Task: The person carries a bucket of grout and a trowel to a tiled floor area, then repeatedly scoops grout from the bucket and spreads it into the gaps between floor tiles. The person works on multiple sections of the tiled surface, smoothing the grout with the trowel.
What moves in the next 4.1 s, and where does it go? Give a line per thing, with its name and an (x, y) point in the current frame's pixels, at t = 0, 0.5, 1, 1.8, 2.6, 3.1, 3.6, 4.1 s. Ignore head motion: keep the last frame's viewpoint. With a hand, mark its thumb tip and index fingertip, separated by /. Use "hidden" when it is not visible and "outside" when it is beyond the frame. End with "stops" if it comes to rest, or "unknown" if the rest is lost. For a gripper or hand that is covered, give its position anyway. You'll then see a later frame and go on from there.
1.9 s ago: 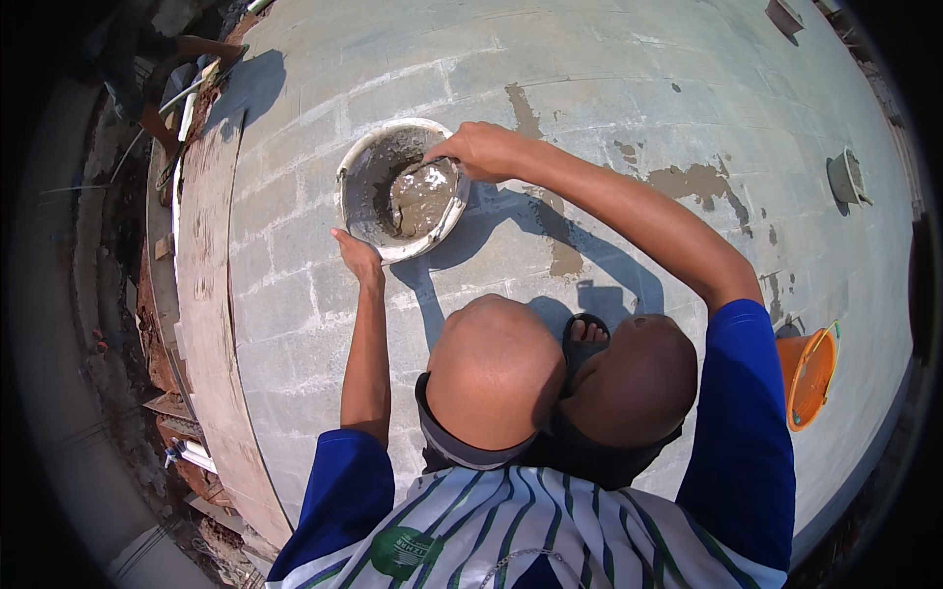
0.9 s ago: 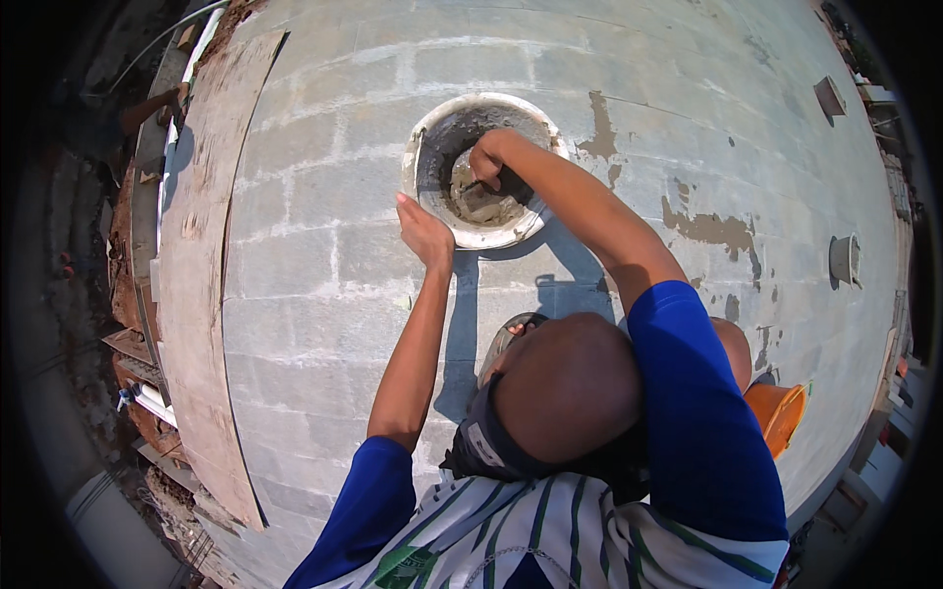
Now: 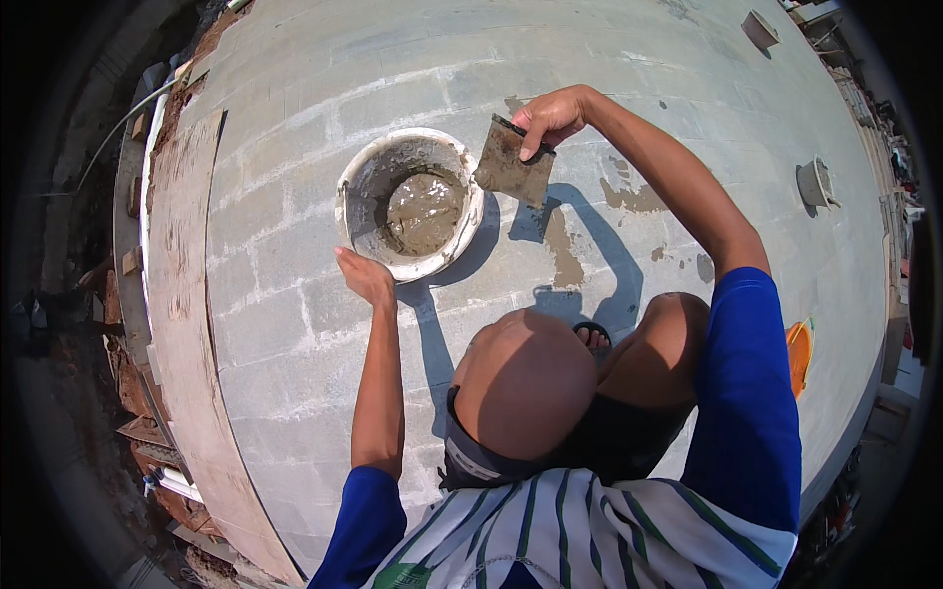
white grout bucket: (410, 205) (382, 207) (365, 209) (371, 209) (374, 212) (375, 217) (369, 212) (370, 208)
flat rectangular trowel: (514, 162) (688, 258) (672, 264) (674, 249) (679, 251) (647, 239) (663, 232) (669, 251)
left hand: (341, 249)/(349, 248) (318, 249)/(324, 251) (305, 249)/(308, 260) (309, 248)/(318, 252) (311, 253)/(321, 258) (314, 255)/(325, 263) (309, 253)/(317, 256) (312, 246)/(317, 259)
right hand: (527, 161)/(505, 161) (692, 264)/(687, 253) (683, 274)/(678, 256) (677, 260)/(677, 251) (682, 247)/(680, 243) (646, 253)/(654, 242) (667, 239)/(662, 224) (674, 265)/(672, 246)

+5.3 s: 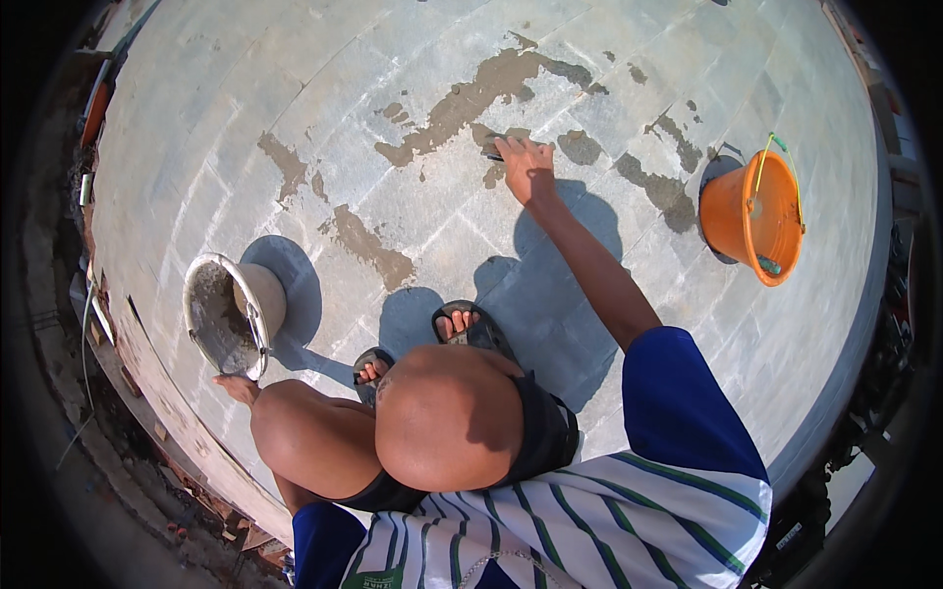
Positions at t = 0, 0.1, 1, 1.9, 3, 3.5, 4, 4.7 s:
white grout bucket: (233, 315) (233, 316) (236, 319) (238, 313) (241, 310) (242, 307) (244, 297) (236, 305)
flat rectangular trowel: (504, 147) (501, 153) (533, 184) (588, 137) (481, 195) (489, 192) (467, 232) (496, 228)
left hand: (208, 374)/(226, 371) (208, 375)/(226, 373) (211, 378)/(229, 376) (215, 380)/(234, 372) (220, 375)/(238, 362) (221, 376)/(240, 359) (223, 367)/(242, 348) (215, 373)/(231, 357)
right hand: (510, 159)/(503, 139) (508, 167)/(497, 146) (548, 200)/(527, 184) (597, 140)/(592, 130) (507, 210)/(491, 194) (512, 208)/(499, 183) (482, 246)/(470, 223) (513, 237)/(487, 229)

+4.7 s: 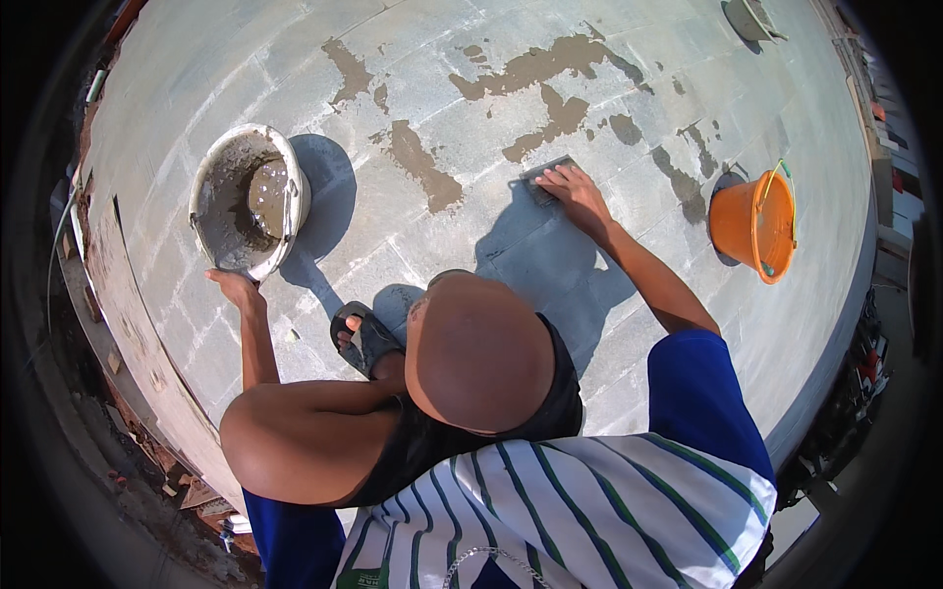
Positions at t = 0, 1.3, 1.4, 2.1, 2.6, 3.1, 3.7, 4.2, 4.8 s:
white grout bucket: (250, 203) (261, 196) (264, 186) stops
flat rectangular trowel: (550, 180) (278, 198) (274, 188) (550, 209) (520, 182) (507, 161) (505, 187) (497, 171) (498, 187)
left hand: (207, 273)/(226, 263) (221, 246)/(243, 234) (221, 237)/(244, 226) (216, 239)/(232, 225) stops
right hand: (564, 192)/(541, 178) (281, 197)/(280, 199) (272, 186)/(271, 187) (555, 212)/(554, 190) (529, 201)/(510, 178) (521, 172)/(510, 158) (517, 206)/(498, 185) (505, 183)/(502, 166) (504, 201)/(485, 181)

